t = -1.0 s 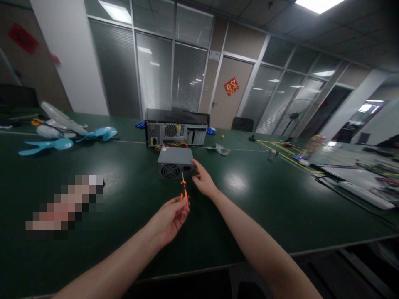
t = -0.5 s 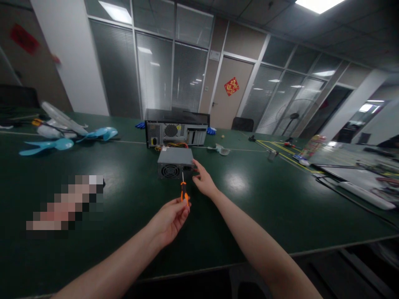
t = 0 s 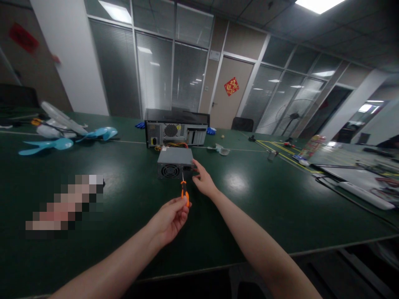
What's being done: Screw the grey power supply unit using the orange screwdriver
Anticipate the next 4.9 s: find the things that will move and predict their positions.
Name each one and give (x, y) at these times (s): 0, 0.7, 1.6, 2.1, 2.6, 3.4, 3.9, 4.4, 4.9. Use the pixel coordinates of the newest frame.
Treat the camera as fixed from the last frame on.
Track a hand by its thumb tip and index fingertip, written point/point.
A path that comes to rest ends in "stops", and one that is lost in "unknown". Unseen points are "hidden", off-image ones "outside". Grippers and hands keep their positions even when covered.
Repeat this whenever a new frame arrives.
orange and black screwdriver: (185, 189) (182, 189) (182, 190) (183, 190) (180, 189) (176, 187) (182, 190) (180, 188) (179, 190)
left hand: (186, 199)/(187, 199) (184, 197)/(184, 198) (184, 198)/(187, 195) (184, 200)/(188, 197) (183, 195)/(185, 197) (177, 191)/(179, 194) (184, 197)/(185, 194) (179, 194)/(182, 196) (177, 194)/(180, 196)

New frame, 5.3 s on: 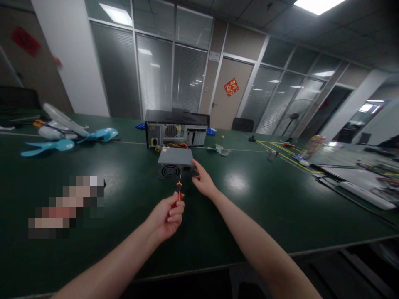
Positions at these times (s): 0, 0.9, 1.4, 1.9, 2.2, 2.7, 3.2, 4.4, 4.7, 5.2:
orange and black screwdriver: (179, 190) (180, 190) (182, 189) (184, 188) stops
left hand: (177, 194)/(181, 195) (181, 193)/(183, 194) (183, 196)/(188, 193) (184, 195)/(188, 194) (186, 199)/(189, 193) stops

